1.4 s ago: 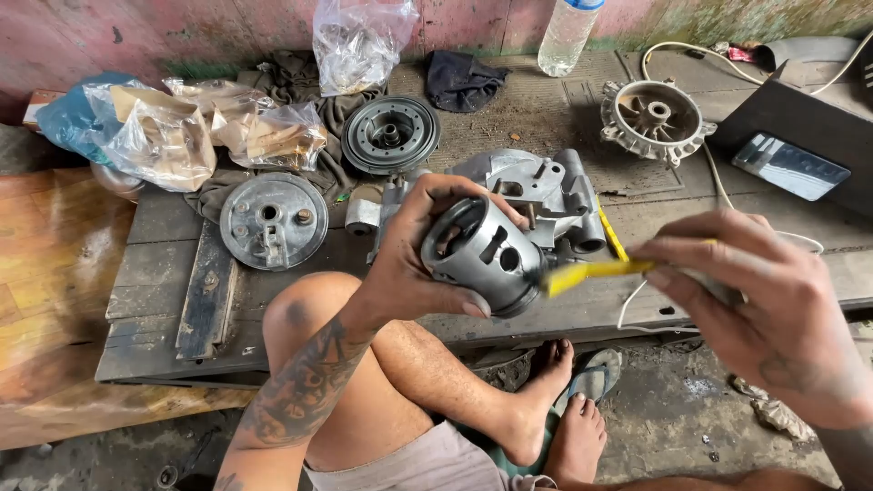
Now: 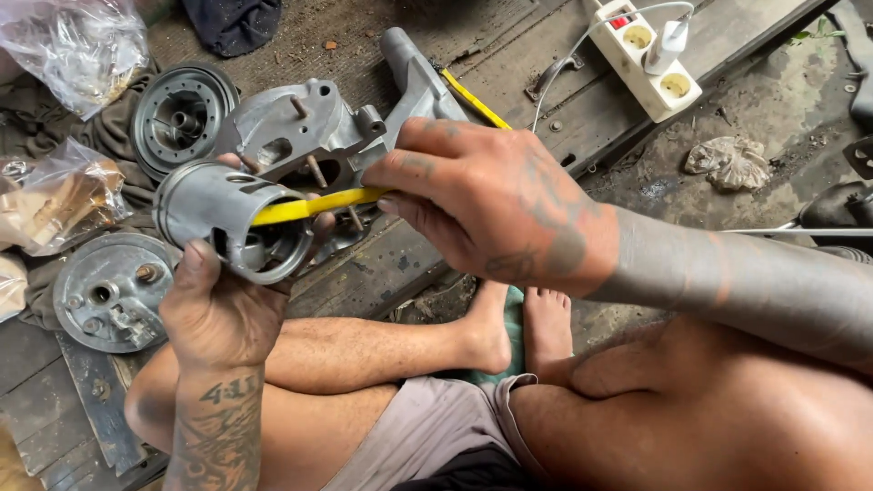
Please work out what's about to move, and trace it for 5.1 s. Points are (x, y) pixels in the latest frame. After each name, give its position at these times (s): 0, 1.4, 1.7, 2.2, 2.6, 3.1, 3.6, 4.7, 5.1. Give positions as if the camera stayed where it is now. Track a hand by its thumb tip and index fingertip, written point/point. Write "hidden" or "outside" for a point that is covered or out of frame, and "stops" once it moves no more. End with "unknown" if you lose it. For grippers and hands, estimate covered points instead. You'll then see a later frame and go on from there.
silver metal piston: (229, 221) (236, 282) (239, 251) (261, 249) (300, 219) (313, 231) (322, 230) (300, 275) (325, 262)
yellow-handled brush: (334, 202) (369, 284) (362, 257) (367, 234) (395, 224) (407, 233) (411, 239) (397, 257) (398, 225)
left hand: (201, 244)/(224, 157) (292, 328)/(195, 248) (267, 295)/(202, 205) (276, 296)/(237, 200) (297, 244)/(282, 163) (288, 222)/(316, 197) (295, 220)/(317, 190) (334, 323)/(281, 254) (349, 304)/(319, 215)
right hand: (396, 198)/(371, 179) (427, 293)/(391, 299) (425, 265)/(366, 249) (444, 246)/(373, 233) (474, 229)/(395, 223) (478, 256)/(408, 224) (482, 266)/(403, 235) (470, 271)/(401, 256) (456, 226)/(394, 217)

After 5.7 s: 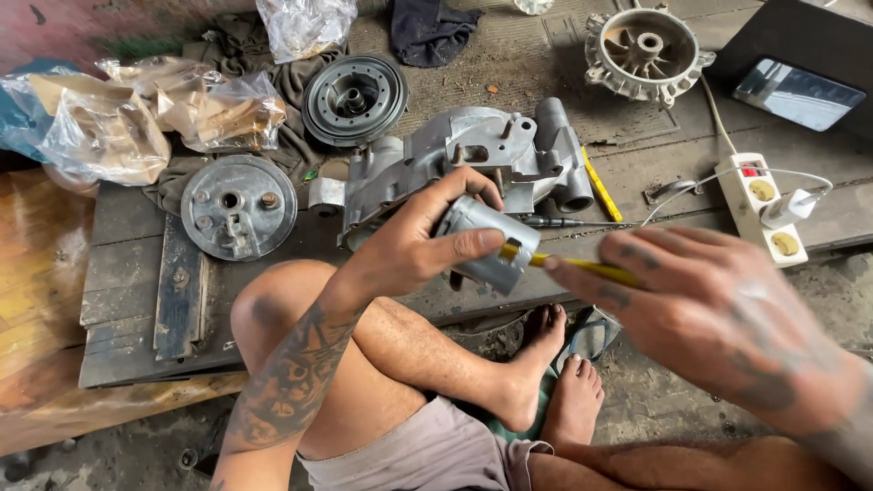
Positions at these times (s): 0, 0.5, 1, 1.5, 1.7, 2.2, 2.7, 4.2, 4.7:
silver metal piston: (486, 245) (494, 242) (505, 259) (496, 266) (491, 250) (497, 278) (410, 223) (476, 229) (476, 219)
yellow-handled brush: (573, 265) (551, 251) (572, 281) (554, 282) (569, 266) (570, 282) (640, 281) (601, 242) (634, 217)
left hand: (496, 241)/(497, 212) (502, 247)/(502, 212) (503, 306)/(524, 229) (494, 307)/(519, 236) (493, 292)/(509, 235) (494, 323)/(511, 268) (421, 273)/(406, 192) (446, 228)/(480, 176) (453, 215)/(487, 178)
right hand: (606, 297)/(556, 260) (618, 270)/(563, 239) (616, 306)/(584, 276) (612, 315)/(568, 279) (620, 294)/(588, 264) (607, 307)/(569, 273) (707, 304)/(659, 268) (612, 241)/(610, 251) (682, 219)/(666, 232)

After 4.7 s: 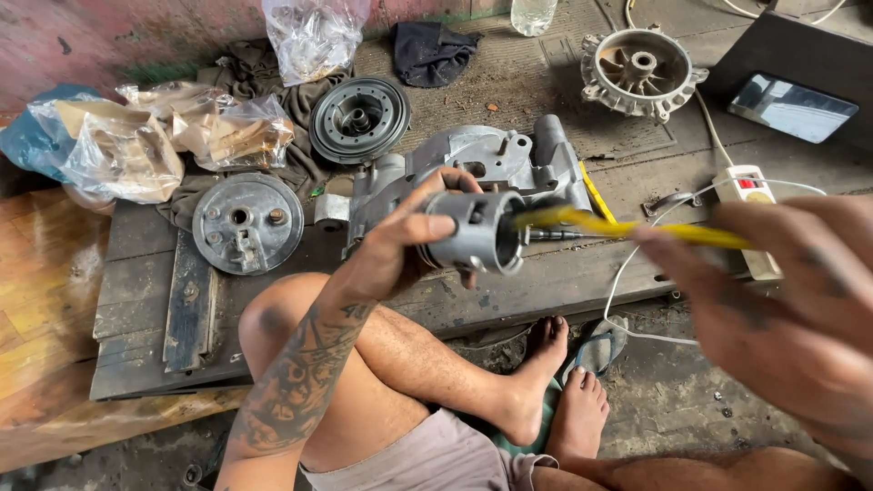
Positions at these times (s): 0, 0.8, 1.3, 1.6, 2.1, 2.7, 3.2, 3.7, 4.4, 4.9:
silver metal piston: (471, 232) (496, 247) (494, 241) (476, 246) (488, 251) (462, 229) (470, 236) (495, 250) (488, 243) (489, 262)
yellow-handled brush: (621, 229) (590, 250) (597, 235) (564, 245) (587, 273) (598, 249) (641, 234) (604, 246) (609, 237) (597, 256)
left hand: (447, 228)/(480, 193) (467, 197)/(508, 211) (478, 239)/(491, 200) (474, 296)/(474, 206) (491, 284)/(502, 234) (471, 272)/(456, 205) (470, 291)/(454, 201) (488, 302)/(504, 210) (465, 289)/(503, 200) (466, 300)/(515, 223)
right hand: (666, 231)/(651, 243) (594, 249)/(593, 242) (644, 239)/(608, 235) (620, 266)/(583, 239) (638, 307)/(584, 265) (657, 257)/(618, 235) (691, 229)/(679, 236) (619, 227)/(661, 251) (626, 222)/(675, 262) (590, 250)/(646, 268)

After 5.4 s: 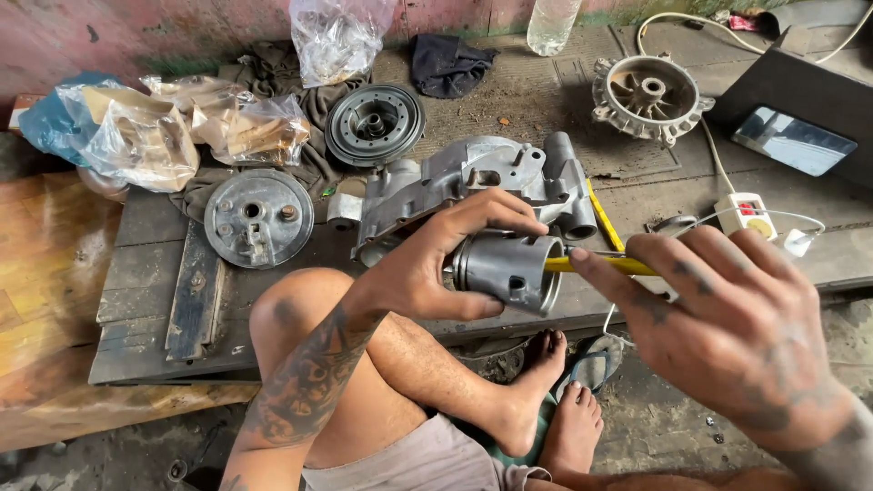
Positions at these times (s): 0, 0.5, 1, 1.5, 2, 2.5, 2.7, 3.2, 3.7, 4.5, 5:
silver metal piston: (507, 270) (514, 255) (506, 248) (506, 253) (508, 246) (523, 266) (527, 270) (546, 276) (548, 264) (532, 290) (520, 291)
yellow-handled brush: (593, 263) (580, 290) (629, 280) (608, 287) (601, 260) (596, 272) (593, 267) (605, 301) (650, 284) (651, 315) (619, 293)
left hand: (490, 313)/(537, 237) (504, 294)/(540, 236) (498, 290)/(529, 228) (501, 287)/(528, 229) (505, 292)/(524, 217) (516, 304)/(544, 244) (527, 305)/(545, 250) (532, 275)/(561, 265) (522, 273)/(564, 257) (527, 315)/(565, 265) (502, 340)/(559, 247)
right hand: (602, 267)/(609, 263) (613, 308)/(599, 296) (675, 309)/(657, 270) (684, 320)/(634, 276) (659, 306)/(621, 253) (669, 312)/(627, 270) (648, 291)/(624, 252) (644, 309)/(619, 284) (692, 305)/(670, 270) (687, 336)/(660, 301) (622, 296)/(672, 325)

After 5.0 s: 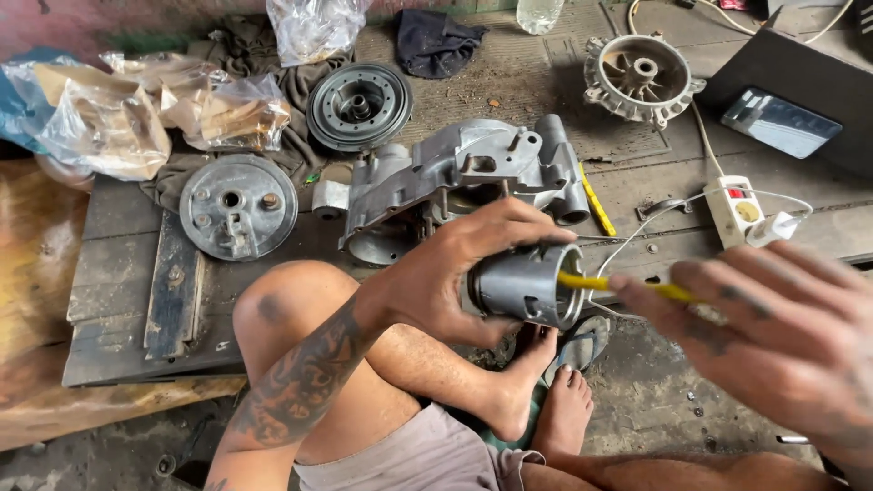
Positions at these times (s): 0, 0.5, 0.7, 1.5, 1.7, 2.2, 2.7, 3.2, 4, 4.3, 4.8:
silver metal piston: (525, 285) (524, 270) (521, 266) (515, 274) (529, 294) (532, 268) (520, 241) (532, 269) (520, 271) (511, 272) (489, 291)
yellow-handled brush: (628, 285) (658, 280) (671, 276) (652, 311) (615, 300) (654, 270) (667, 247) (664, 260) (609, 308) (581, 306) (584, 310)
left hand: (507, 337)/(566, 240) (490, 312)/(564, 231) (488, 308)/(560, 223) (479, 307)/(549, 226) (501, 319)/(569, 255) (511, 269)/(559, 221) (503, 294)/(531, 193) (526, 318)/(561, 239) (499, 297)/(554, 270) (496, 301)/(544, 264) (473, 329)/(509, 280)
right hand: (631, 288)/(682, 317) (671, 275)/(639, 274) (691, 298)/(658, 282) (748, 343)/(656, 318) (629, 298)/(610, 299) (707, 292)/(681, 286) (710, 270)/(708, 236) (678, 261)/(698, 275) (647, 329)/(619, 307) (617, 336)/(588, 308) (618, 327)/(594, 304)

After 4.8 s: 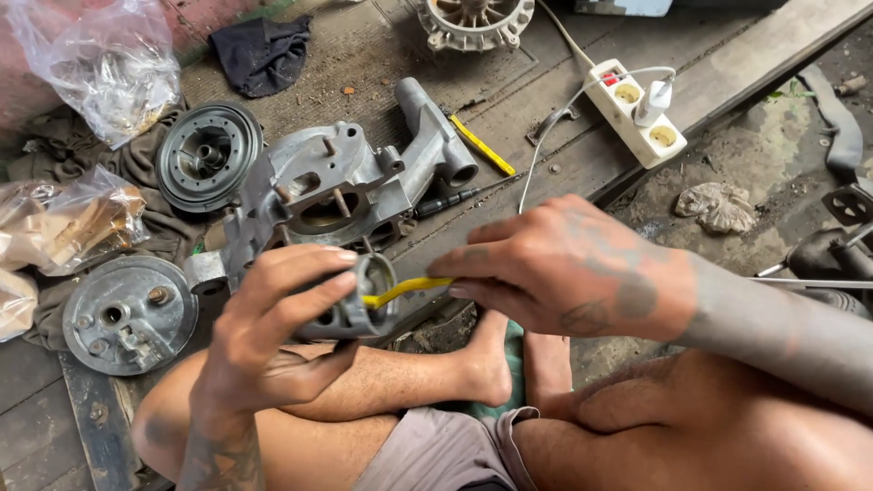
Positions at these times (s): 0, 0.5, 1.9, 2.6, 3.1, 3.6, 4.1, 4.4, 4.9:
silver metal piston: (348, 299) (354, 304) (366, 321) (312, 307) (352, 333) (352, 332) (338, 323) (344, 323) (344, 303)
yellow-handled brush: (430, 282) (415, 305) (427, 305) (384, 305) (436, 312) (404, 308) (419, 306) (442, 312) (431, 296)
left hand: (357, 339)/(353, 283) (359, 343)/(370, 286) (372, 333)/(361, 298) (327, 352)/(335, 288) (357, 379)/(378, 313) (346, 382)/(378, 315) (360, 367)/(354, 301) (363, 374)/(361, 311) (345, 332)/(357, 287)
right hand: (467, 286)/(439, 272) (472, 318)/(422, 299) (469, 311)/(433, 285) (464, 331)/(395, 285) (453, 325)/(435, 325) (460, 318)/(409, 290) (483, 323)/(420, 287) (489, 320)/(451, 304) (472, 302)/(442, 289)

